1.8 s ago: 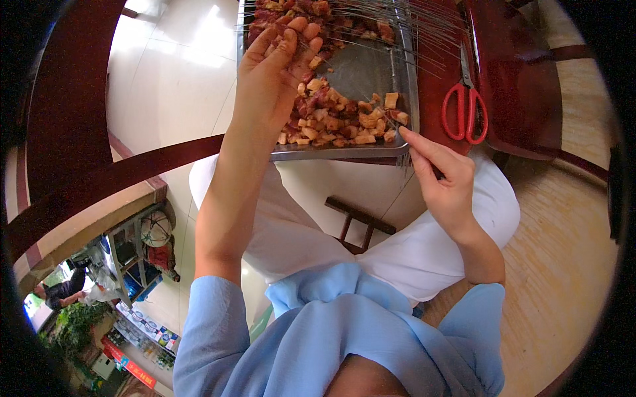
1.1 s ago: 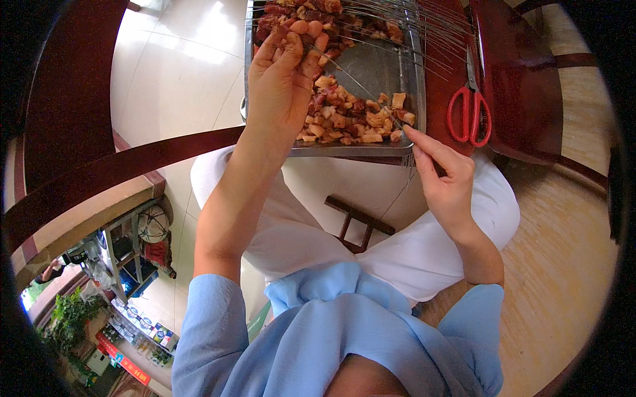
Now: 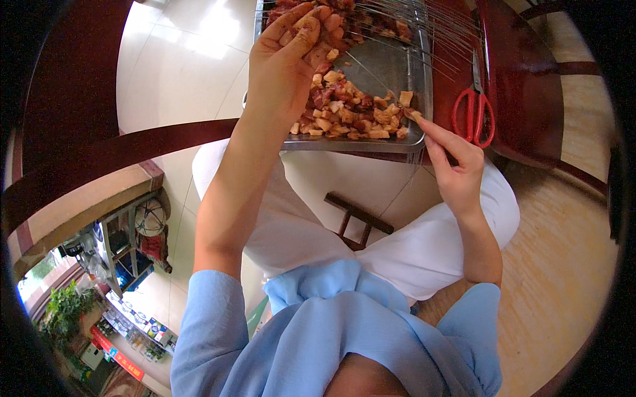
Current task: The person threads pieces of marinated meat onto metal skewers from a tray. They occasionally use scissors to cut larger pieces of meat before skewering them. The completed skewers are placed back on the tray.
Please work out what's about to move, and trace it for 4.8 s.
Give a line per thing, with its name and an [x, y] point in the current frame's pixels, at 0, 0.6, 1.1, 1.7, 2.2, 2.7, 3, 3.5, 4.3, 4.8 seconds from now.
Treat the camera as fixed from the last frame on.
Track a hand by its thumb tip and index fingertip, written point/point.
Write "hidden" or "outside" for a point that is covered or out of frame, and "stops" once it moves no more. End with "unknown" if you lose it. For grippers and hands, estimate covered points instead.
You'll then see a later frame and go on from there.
metal skewer with meat: [394, 97] [397, 99] [412, 88] [415, 89] [398, 100] [397, 104] [397, 100] [401, 100] [391, 103] [394, 99]
dark red meat piece: [320, 30] [340, 40] [410, 84] [414, 86] [398, 100] [397, 104] [395, 97] [400, 98] [390, 102] [392, 96]
pale fat cube: hidden hidden hidden [343, 40] [327, 28] [345, 42] [338, 34] [345, 39] [347, 45] [349, 44]
left hand: [306, 20]/[309, 2] [321, 35]/[328, 16] [358, 73]/[356, 47] [336, 31]/[344, 9] [310, 21]/[314, 3] [324, 34]/[332, 18] [308, 15]/[316, 0] [317, 21]/[326, 7] [318, 26]/[332, 13] [308, 12]/outside
right hand: [430, 139]/[422, 119] [430, 139]/[423, 121] [438, 131]/[435, 117] [443, 136]/[439, 121] [432, 143]/[427, 128] [424, 146]/[420, 131] [426, 141]/[419, 127] [429, 140]/[424, 125] [420, 148]/[410, 139] [420, 141]/[415, 126]

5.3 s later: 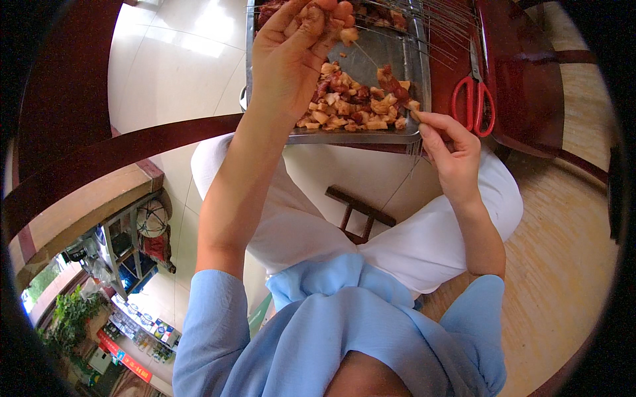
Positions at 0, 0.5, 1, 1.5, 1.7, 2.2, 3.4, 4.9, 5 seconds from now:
metal skewer with meat: [396, 88] [397, 89] [395, 87] [394, 88] [388, 92] [391, 88] [396, 89] [383, 83] [383, 82]
pale fat cube: [349, 36] [357, 41] [352, 39] [352, 40] [342, 48] [349, 41] [382, 63] [381, 79] [381, 78]
red meat strip: [323, 10] [326, 16] [334, 19] [335, 23] [329, 25] [329, 24] [368, 53] [360, 60] [360, 60]
left hand: [310, 14]/outside [328, 18]/[337, 1] [307, 8]/outside [319, 12]/[332, 1] [324, 17]/[330, 0] [308, 14]/outside [369, 55]/[367, 37] [300, 17]/[300, 2] [298, 17]/[299, 3]

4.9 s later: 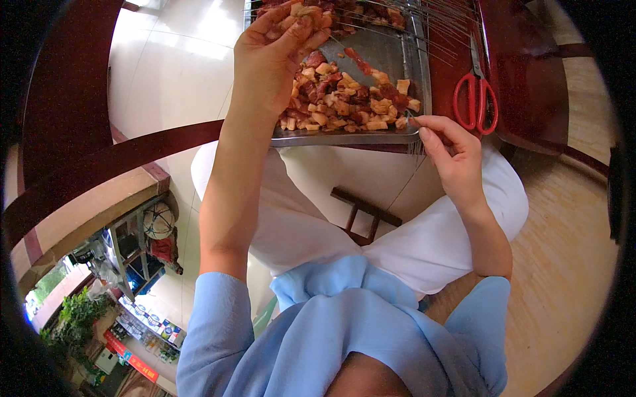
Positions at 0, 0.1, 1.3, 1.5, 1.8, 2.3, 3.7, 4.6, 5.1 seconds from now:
metal skewer with meat: [383, 81] [383, 81] [385, 79] [382, 79] [383, 79] [383, 77] [383, 78] [366, 73] [342, 74]
marbled meat piece: [308, 16] [308, 15] [294, 10] [300, 14] [309, 18] [315, 16] [337, 22] [332, 34] [316, 43]
left hand: [295, 18]/[295, 4] [294, 19]/[294, 4] [277, 10]/outside [290, 15]/outside [299, 16]/outside [295, 15]/[300, 1] [320, 14]/[332, 2] [336, 44]/[343, 23] [340, 55]/[327, 24]
right hand: [422, 131]/[415, 120] [423, 131]/[415, 119] [424, 132]/[417, 123] [422, 132]/[414, 121] [421, 131]/[414, 120] [422, 131]/[414, 121] [419, 133]/[406, 129] [401, 111]/[388, 105] [380, 99]/[368, 95]

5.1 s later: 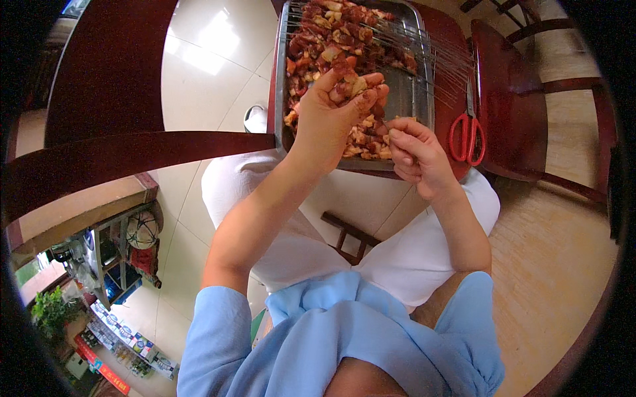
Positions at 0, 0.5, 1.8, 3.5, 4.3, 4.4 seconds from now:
metal skewer with meat: [366, 107] [357, 21] hidden hidden hidden hidden
metal skewer with meat: hidden hidden hidden [440, 118] [407, 129] [408, 126]
red and white meat piece: hidden hidden hidden hidden [342, 71] [350, 60]
left hand: [369, 91]/[358, 61] [349, 70]/[346, 58] [348, 83]/[353, 63] [306, 94]/[314, 74] [344, 78]/[345, 62] [348, 68]/[351, 52]
right hand: [394, 132]/[383, 128] [403, 38]/[390, 28] [419, 175]/[420, 182] [446, 145]/[440, 136] [431, 152]/[426, 142] [427, 161]/[422, 145]

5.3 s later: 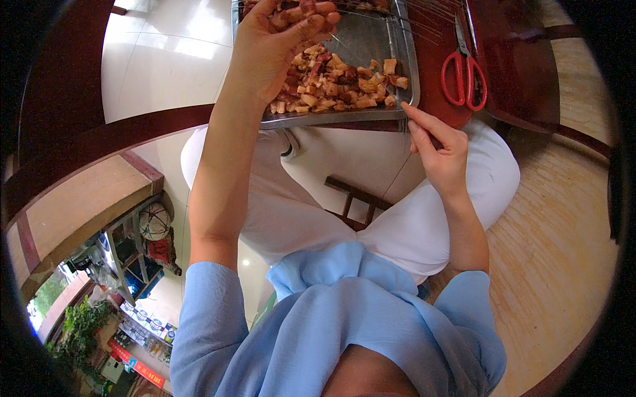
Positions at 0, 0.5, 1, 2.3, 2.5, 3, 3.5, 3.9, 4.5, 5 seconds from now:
red and white meat piece: [303, 14] [311, 19] [323, 18] [344, 40] [345, 39] [355, 42] [354, 45] [352, 47] [352, 50] [366, 60]
red meat piece: hidden hidden hidden hidden hidden hidden [320, 22] [325, 28] [331, 32] [347, 39]
left hand: [315, 15]/outside [323, 23]/outside [310, 15]/outside [310, 18]/outside [317, 20]/outside [314, 12]/outside [305, 14]/outside [310, 14]/outside [315, 18]/outside [342, 36]/[339, 14]

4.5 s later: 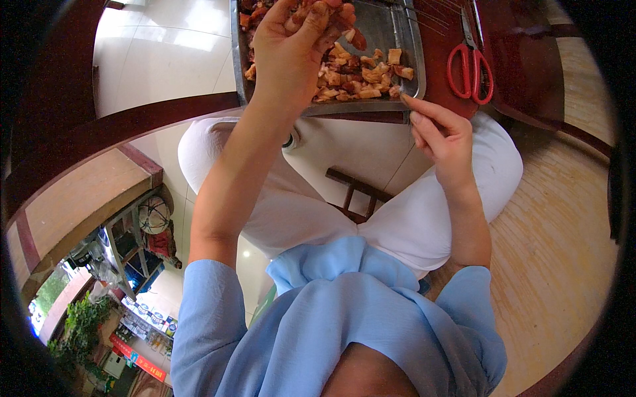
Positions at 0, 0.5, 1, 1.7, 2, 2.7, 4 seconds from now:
metal skewer with meat: [385, 72] [389, 71] [420, 70] [413, 63] [422, 65] [386, 78] [440, 68]
red and white meat piece: [355, 39] [370, 49] [421, 72] [416, 68] [424, 69] [397, 88] [440, 70]
red meat piece: [333, 20] [350, 27] [411, 54] [407, 51] [414, 52] hidden [432, 50]
left hand: [316, 5]/outside [345, 24]/[342, 1] [353, 54]/[336, 11] [293, 29]/[296, 4] [323, 72]/[336, 32] [304, 1]/outside [366, 66]/[394, 42]
right hand: [412, 117]/[404, 99] [413, 112]/[407, 92] [433, 104]/[430, 99] [426, 99]/[425, 90] [434, 102]/[431, 93] [418, 116]/[414, 107] [450, 102]/[446, 93]

